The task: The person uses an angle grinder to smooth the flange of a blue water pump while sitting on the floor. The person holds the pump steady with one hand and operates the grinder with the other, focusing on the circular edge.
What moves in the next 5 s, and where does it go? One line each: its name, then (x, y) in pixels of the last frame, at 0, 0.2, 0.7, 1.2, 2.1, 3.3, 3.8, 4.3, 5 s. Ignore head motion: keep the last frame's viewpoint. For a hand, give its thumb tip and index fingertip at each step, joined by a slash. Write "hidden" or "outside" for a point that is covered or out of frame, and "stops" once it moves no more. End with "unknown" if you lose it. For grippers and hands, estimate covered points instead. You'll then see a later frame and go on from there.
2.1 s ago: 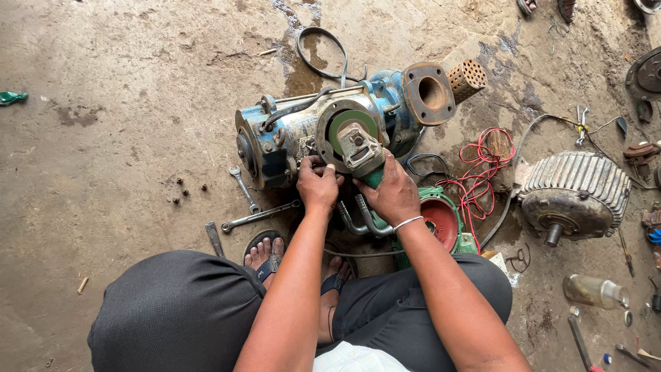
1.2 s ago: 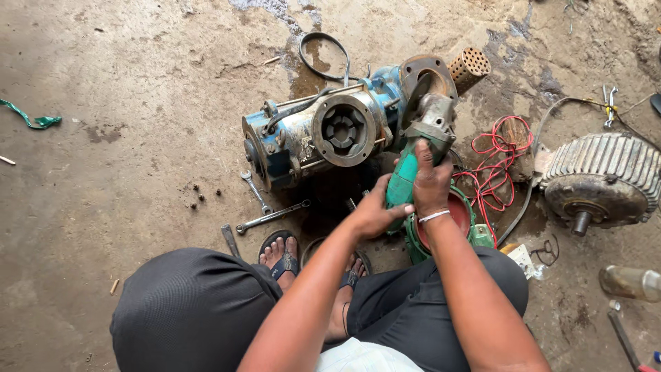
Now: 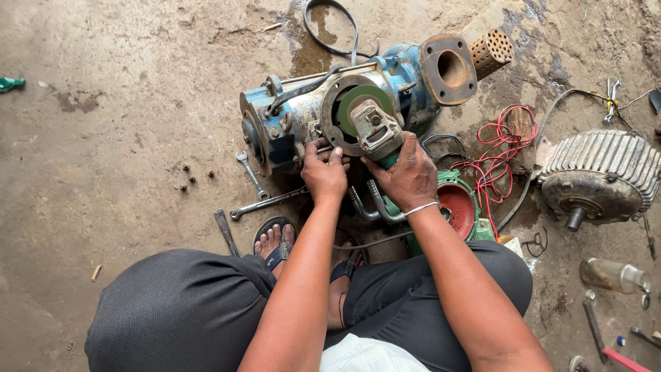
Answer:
green angle grinder: (379, 137) (378, 139) (380, 137) (378, 138) (379, 138) (444, 157) (406, 149) (383, 133) (370, 134)
left hand: (339, 148)/(330, 142) (337, 147)/(329, 142) (338, 148)/(329, 142) (337, 149)/(329, 144) (337, 145)/(326, 142) (410, 192)/(393, 185) (384, 188)/(380, 185) (314, 141)/(297, 134) (327, 146)/(318, 137)
right hand: (364, 162)/(405, 133) (364, 163)/(404, 135) (365, 162)/(408, 134) (364, 163)/(404, 137) (363, 162)/(407, 135) (460, 152)/(426, 154) (419, 158)/(393, 143) (367, 161)/(407, 134) (366, 165)/(395, 132)

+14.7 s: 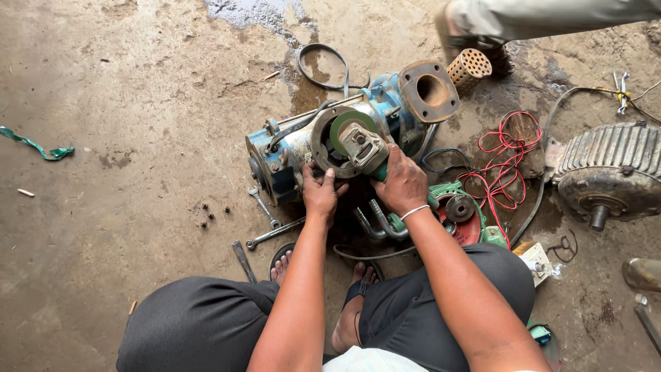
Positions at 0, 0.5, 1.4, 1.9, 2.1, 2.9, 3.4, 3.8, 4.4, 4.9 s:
left hand: (330, 171)/(320, 163) (331, 172)/(321, 164) (331, 173)/(320, 163) (330, 172)/(319, 163) (329, 172)/(320, 164) (329, 172)/(317, 160) (321, 166)/(309, 155) (320, 165)/(310, 155) (319, 165)/(312, 155) (332, 171)/(318, 163)

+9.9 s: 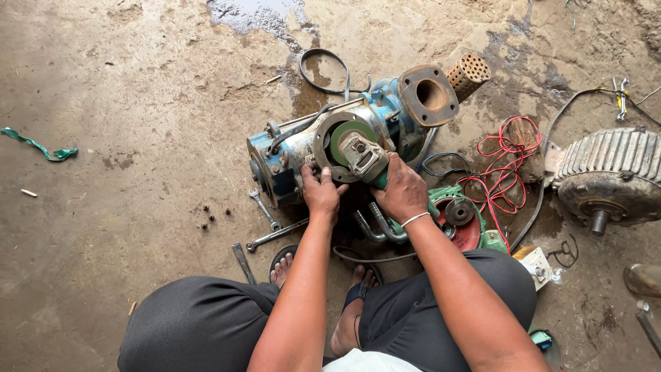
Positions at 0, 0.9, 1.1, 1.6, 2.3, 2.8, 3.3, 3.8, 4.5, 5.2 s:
left hand: (327, 168)/(321, 162) (327, 170)/(321, 164) (327, 170)/(322, 164) (327, 170)/(322, 165) (328, 169)/(323, 164) (327, 170)/(323, 164) (326, 169)/(323, 164) (326, 170)/(322, 165) (325, 169)/(319, 163) (318, 165)/(309, 154)

